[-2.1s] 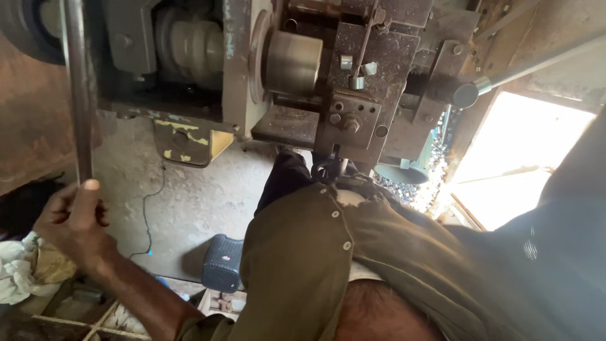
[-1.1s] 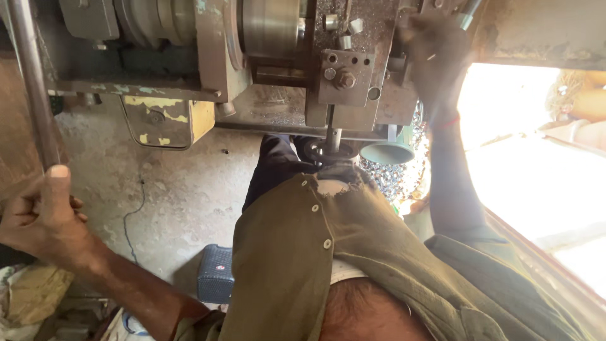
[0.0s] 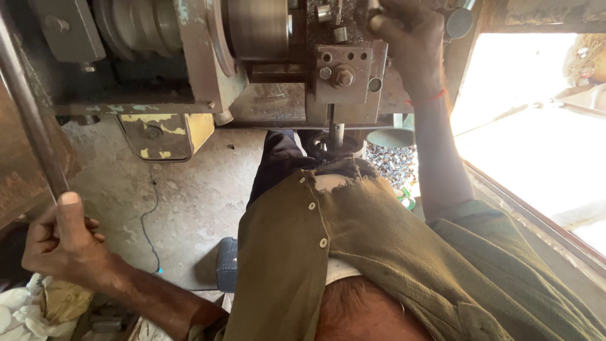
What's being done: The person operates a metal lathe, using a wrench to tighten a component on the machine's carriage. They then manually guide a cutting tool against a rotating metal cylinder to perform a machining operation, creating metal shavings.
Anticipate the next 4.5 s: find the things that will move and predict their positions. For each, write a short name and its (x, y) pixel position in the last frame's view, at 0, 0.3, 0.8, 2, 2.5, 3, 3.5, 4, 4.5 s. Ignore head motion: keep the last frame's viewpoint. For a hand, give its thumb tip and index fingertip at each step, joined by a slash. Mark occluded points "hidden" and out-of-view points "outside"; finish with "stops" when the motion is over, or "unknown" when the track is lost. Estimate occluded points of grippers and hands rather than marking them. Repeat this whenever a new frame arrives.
long steel lever with knob: (26, 109) (8, 115) outside outside (54, 187) (37, 191) (50, 135) stops
open-ended steel wrench: hidden hidden hidden hidden hidden (328, 66) (328, 66) (364, 55) (372, 67)
small shiny metal bushing: (376, 22) (359, 36) (356, 25) hidden hidden hidden hidden hidden hidden
left hand: (75, 206)/(79, 209) (78, 205)/(81, 210) (80, 207)/(81, 213) (81, 197)/(79, 204) (49, 264)/(37, 263) outside (128, 187)/(145, 185) (216, 173)/(216, 173) (244, 153)/(242, 155)
right hand: (377, 24)/(378, 2) (361, 34)/(358, 11) (364, 26)/(361, 9) (350, 11)/(343, 6) (411, 115)/(408, 111) (368, 119)/(370, 112) (347, 110)/(350, 101) (369, 69)/(371, 64) (373, 85)/(368, 83)

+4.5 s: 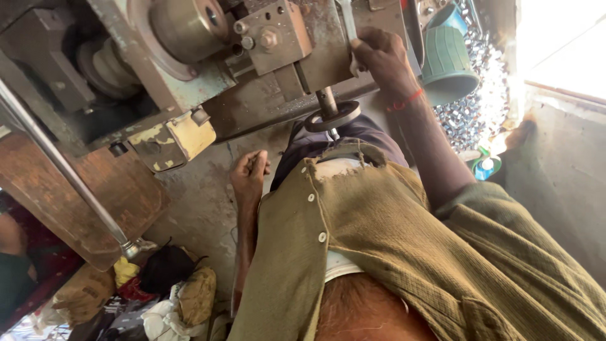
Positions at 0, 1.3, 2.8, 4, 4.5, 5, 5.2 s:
open-ended steel wrench: (349, 27) (321, 89) hidden (327, 84) (330, 43) (332, 6) (332, 6)
left hand: (264, 155)/(265, 156) (306, 139)/(318, 137) (275, 42)/(272, 40) (280, 69)/(274, 89) (282, 40)/(264, 34) (275, 18)/(263, 38) (276, 6)/(266, 35)
right hand: (354, 44)/(352, 44) (315, 116)/(301, 116) (270, 99)/(267, 70) (329, 99)/(327, 125) (348, 61)/(343, 41) (429, 60)/(427, 59) (418, 57)/(419, 54)

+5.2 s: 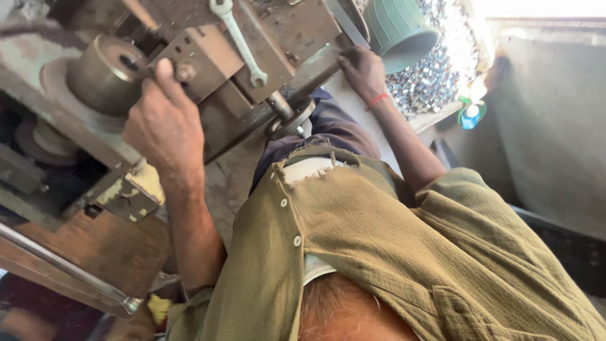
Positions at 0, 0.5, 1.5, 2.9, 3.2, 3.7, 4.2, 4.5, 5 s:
L-shaped hex key: hidden hidden hidden outside (317, 11) (319, 37) (321, 62) (365, 59) (289, 44)
left hand: (165, 64)/(169, 89) (165, 63)/(153, 72) (168, 58)/(161, 71) (170, 66)/(166, 81) (177, 65)/(175, 77) (177, 67)/(174, 79) (184, 73)/(177, 73) (205, 72)/(204, 84) (223, 139)/(217, 149)
right hand: (343, 55)/(343, 51) (329, 22)/(330, 2) (305, 35)/(309, 31) (315, 25)/(327, 19) (315, 41)/(316, 39) (306, 47)/(311, 48) (320, 70)/(325, 78) (363, 79)/(361, 64) (296, 43)/(285, 21)

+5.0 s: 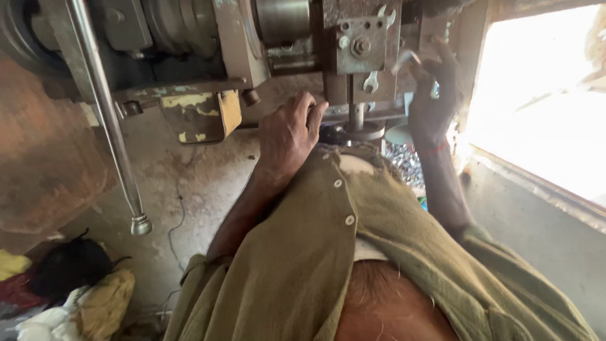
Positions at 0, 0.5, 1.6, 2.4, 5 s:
L-shaped hex key: (417, 66) (371, 14) (362, 14) (363, 24) (369, 20)
left hand: (326, 102)/(311, 107) (329, 52)/(322, 14) (348, 27)/(344, 10) (341, 37)/(347, 12) (345, 39)/(344, 29)
right hand: (427, 68)/(433, 49) (392, 29)/(386, 14) (387, 8)/(370, 8) (382, 37)/(376, 24) (406, 9)/(402, 23)

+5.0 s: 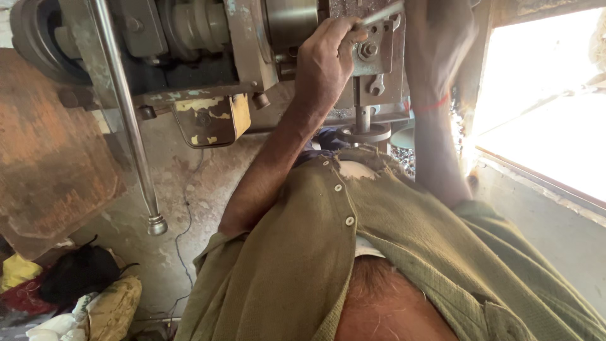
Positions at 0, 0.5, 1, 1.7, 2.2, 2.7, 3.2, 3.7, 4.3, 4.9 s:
L-shaped hex key: (383, 13) (339, 46) (350, 43) (365, 38) stops
thin steel cutting tool bit: hidden hidden hidden hidden hidden (338, 35) (338, 29) (344, 25) (336, 25) (381, 18)
left hand: (358, 32)/(357, 22) (312, 122)/(309, 113) (311, 126)/(309, 118) (329, 69)/(337, 74) (335, 64)/(339, 71) (337, 63)/(339, 71) (337, 62)/(340, 70) (336, 64)/(336, 54) (332, 62)/(335, 55) (321, 74)/(315, 63)
right hand: (420, 3)/(415, 17) (323, 64)/(316, 46) (293, 58)/(320, 14) (386, 12)/outside (341, 28)/(340, 19) (341, 32)/(339, 24) (340, 29)/(336, 20) (349, 14)/(352, 9) (349, 13)/(353, 12) (395, 25)/(409, 17)

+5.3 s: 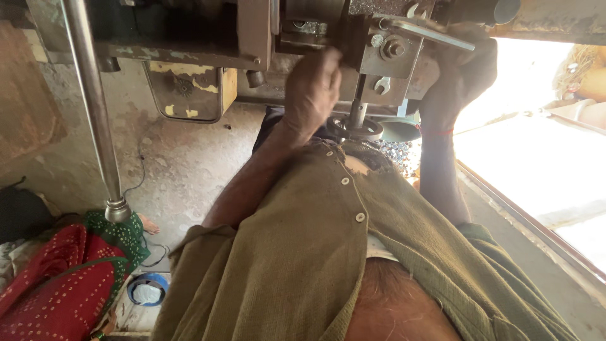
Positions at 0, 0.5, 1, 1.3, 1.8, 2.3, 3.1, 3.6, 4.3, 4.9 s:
thin steel cutting tool bit: (440, 10) (451, 20) (431, 78) (421, 91) hidden hidden hidden hidden hidden hidden
left hand: (335, 60)/(332, 54) (329, 71)/(332, 55) (343, 103)/(350, 82) (340, 89)/(349, 86) (347, 99)/(347, 84) (305, 97)/(310, 99) (304, 99)/(306, 96) (302, 112)/(301, 111) (313, 119)/(312, 110) (337, 90)/(339, 88)
right hand: (441, 42)/(454, 38) (456, 50)/(467, 60) (443, 84)/(443, 91) (435, 101)/(436, 103) (427, 108)/(441, 98) (418, 122)/(440, 86) (444, 139)/(453, 140) (386, 163)/(393, 164) (390, 160)/(397, 162) (452, 120)/(457, 117)

